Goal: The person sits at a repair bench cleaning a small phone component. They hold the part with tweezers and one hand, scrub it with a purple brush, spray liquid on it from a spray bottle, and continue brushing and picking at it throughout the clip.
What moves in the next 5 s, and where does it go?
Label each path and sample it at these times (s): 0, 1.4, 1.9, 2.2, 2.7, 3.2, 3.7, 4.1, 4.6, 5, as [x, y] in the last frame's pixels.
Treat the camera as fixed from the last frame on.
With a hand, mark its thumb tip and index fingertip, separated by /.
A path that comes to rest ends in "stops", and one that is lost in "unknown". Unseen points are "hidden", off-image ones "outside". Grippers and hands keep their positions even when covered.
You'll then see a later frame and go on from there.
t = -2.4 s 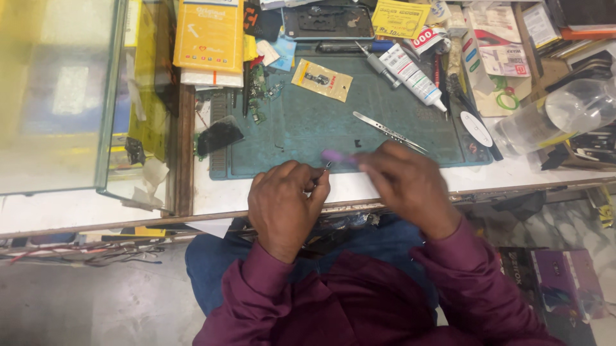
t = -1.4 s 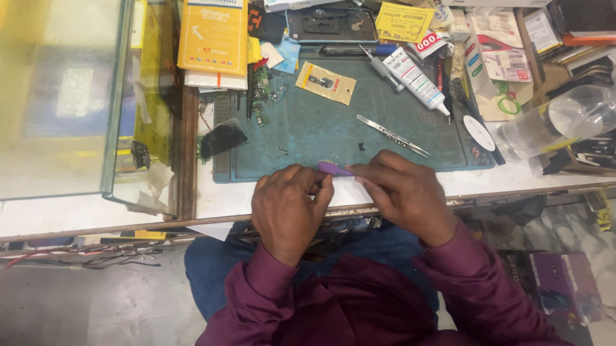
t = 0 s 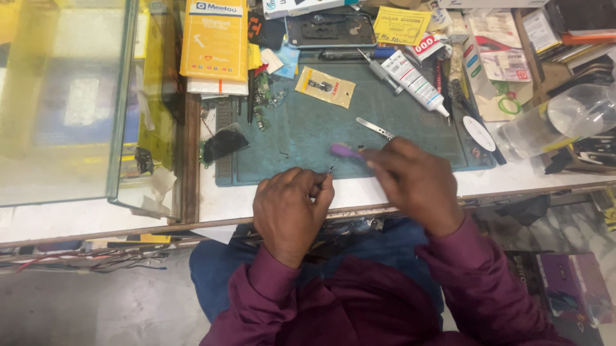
purple toothbrush: [366, 157] [353, 176] [359, 169] [366, 162] [354, 177] [429, 125] [439, 138] stops
clear spray bottle: [562, 119] [562, 119] [562, 119] [562, 119] [562, 119] [562, 119] [562, 119] [586, 128] [450, 234] [393, 269]
small blue circuit board: [328, 173] [323, 180] [327, 174] [329, 173] [321, 182] [330, 172] [329, 176] [322, 175] [327, 182] [349, 198]
left hand: [329, 179]/[317, 189] [330, 180]/[319, 189] [331, 181]/[319, 189] [330, 181]/[320, 189] [330, 180]/[318, 189] [330, 181]/[319, 189] [329, 181]/[322, 181] [320, 183]/[313, 176] [323, 193]/[320, 194] [344, 212]/[342, 212]
right hand: [368, 173]/[360, 162] [367, 177]/[361, 167] [366, 174]/[358, 163] [368, 173]/[361, 162] [366, 173]/[358, 163] [426, 130]/[423, 119] [561, 126]/outside [540, 133]/outside [429, 249]/[522, 162] [377, 276]/[408, 183]

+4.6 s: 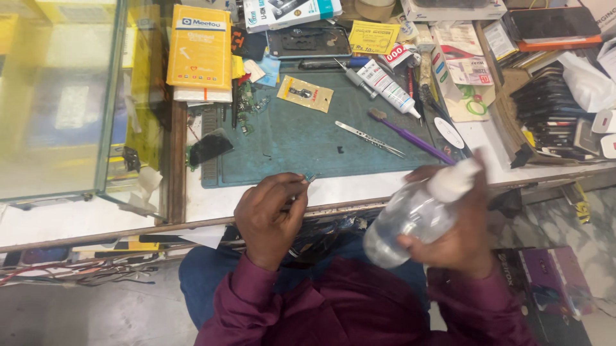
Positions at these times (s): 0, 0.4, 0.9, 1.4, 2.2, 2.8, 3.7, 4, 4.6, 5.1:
purple toothbrush: [411, 136] [411, 136] [411, 136] [411, 136] [411, 136] [411, 136] [411, 136] [411, 136] [409, 130] [331, 178]
clear spray bottle: [416, 217] [368, 255] [358, 268] [351, 255] [350, 255] [350, 256] [525, 112] stops
small blue circuit board: [307, 179] [327, 193] [336, 202] hidden hidden hidden [311, 172] [309, 175] [306, 171] [303, 178]
left hand: [303, 190]/[301, 190] [323, 206]/[321, 206] [329, 212]/[329, 203] [330, 215]/[327, 203] [329, 213]/[326, 204] [329, 213]/[325, 202] [311, 175]/[305, 171] [307, 181]/[301, 179] [304, 177]/[302, 174] [306, 179]/[300, 180]
right hand: [403, 237]/[482, 153] [358, 267]/[383, 178] [350, 271]/[359, 184] [328, 259]/[343, 189] [327, 260]/[340, 194] [326, 261]/[341, 196] [503, 122]/[606, 88] [477, 145]/[533, 132] [412, 141]/[407, 121] [346, 189]/[329, 169]

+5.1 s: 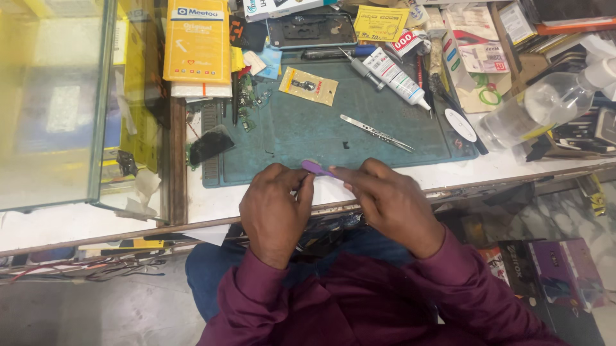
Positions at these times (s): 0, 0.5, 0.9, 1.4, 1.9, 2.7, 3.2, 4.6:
purple toothbrush: [337, 176] [336, 168] [336, 172] [344, 159] [337, 175] [345, 167] [332, 174] [336, 173]
small blue circuit board: [307, 176] [308, 173] [309, 174] [310, 169] [307, 177] [304, 166] [296, 161] [301, 165]
left hand: [311, 177]/[305, 178] [311, 177]/[304, 181] [310, 176]/[304, 180] [310, 176]/[304, 180] [310, 176]/[304, 180] [303, 173]/[300, 168] [298, 173]/[299, 165] [298, 177]/[302, 167]
right hand: [352, 186]/[334, 166] [359, 175]/[340, 157] [359, 175]/[341, 156] [355, 176]/[340, 159] [353, 178]/[336, 161] [357, 174]/[343, 156] [347, 177]/[333, 159] [352, 173]/[339, 160]

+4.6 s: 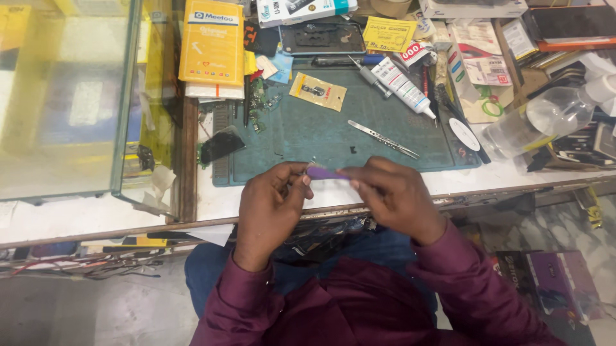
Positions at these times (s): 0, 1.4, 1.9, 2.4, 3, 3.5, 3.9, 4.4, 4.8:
purple toothbrush: [345, 176] [347, 175] [354, 168] [359, 160] [353, 165] [357, 160] stops
left hand: [306, 179]/[311, 170] [311, 185]/[321, 166] [309, 185]/[319, 168] [311, 190]/[318, 170] stops
right hand: [360, 177]/[348, 163] [361, 166]/[358, 163] [363, 167]/[363, 163] [362, 165]/[359, 162] [361, 165]/[360, 162] [361, 165]/[360, 163] [359, 162]/[358, 159] [359, 164]/[357, 163] [358, 166]/[355, 165]

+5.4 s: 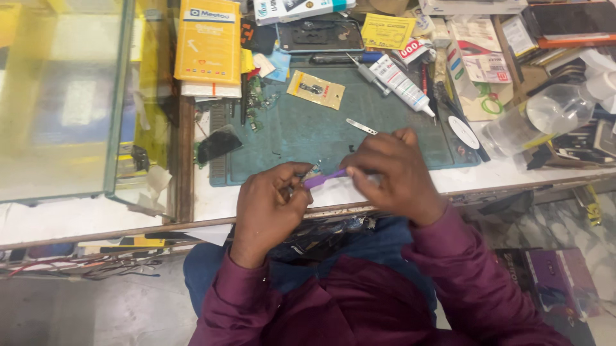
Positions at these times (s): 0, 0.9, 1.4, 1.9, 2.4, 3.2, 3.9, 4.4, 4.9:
purple toothbrush: [340, 174] [369, 171] [356, 171] [360, 171] [363, 173] [364, 168] [353, 173] stops
small blue circuit board: [310, 174] [313, 173] [315, 174] [315, 171] [321, 174] [320, 178] stops
left hand: [304, 190]/[311, 169] [295, 180]/[312, 169] [299, 182]/[316, 166] [302, 174]/[314, 173] [313, 184]/[322, 156] [311, 184]/[320, 159] [311, 184]/[315, 168] stops
right hand: [355, 164]/[352, 163] [342, 169]/[338, 154] [336, 173]/[329, 161] [340, 174]/[333, 158] [337, 177]/[337, 166] [339, 177]/[332, 167] [335, 179]/[330, 173] [336, 174]/[331, 171] [341, 178]/[335, 177]

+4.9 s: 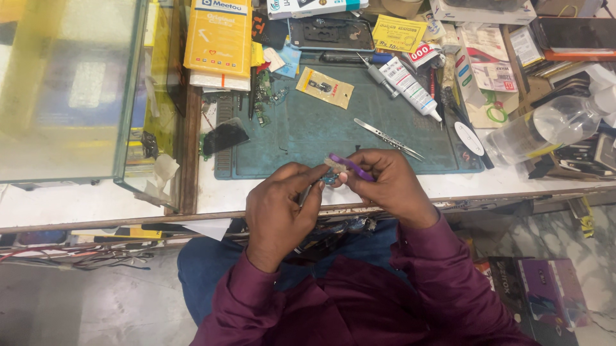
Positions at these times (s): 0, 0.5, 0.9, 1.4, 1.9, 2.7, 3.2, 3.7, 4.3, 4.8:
purple toothbrush: [363, 173] [358, 175] [358, 174] [359, 172] [362, 173] [360, 176] [357, 177] [360, 175] [363, 168] [368, 162]
small blue circuit board: [328, 179] [328, 180] [328, 180] [327, 180] [330, 181] [332, 182] [331, 184] [328, 182] [329, 179] [306, 160]
left hand: [319, 183]/[325, 166] [320, 185]/[325, 171] [319, 186]/[325, 168] [323, 187]/[328, 169] [323, 189]/[328, 170] [324, 191]/[326, 174] [324, 191]/[323, 179] [321, 189]/[326, 173] [322, 187]/[328, 167] [303, 166]/[309, 159]
right hand: [346, 178]/[340, 176] [346, 183]/[338, 174] [344, 181]/[337, 174] [344, 180]/[338, 175] [348, 182]/[339, 177] [344, 182]/[339, 176] [343, 184]/[340, 177] [340, 180]/[335, 175] [343, 172]/[344, 171] [360, 170]/[358, 162]

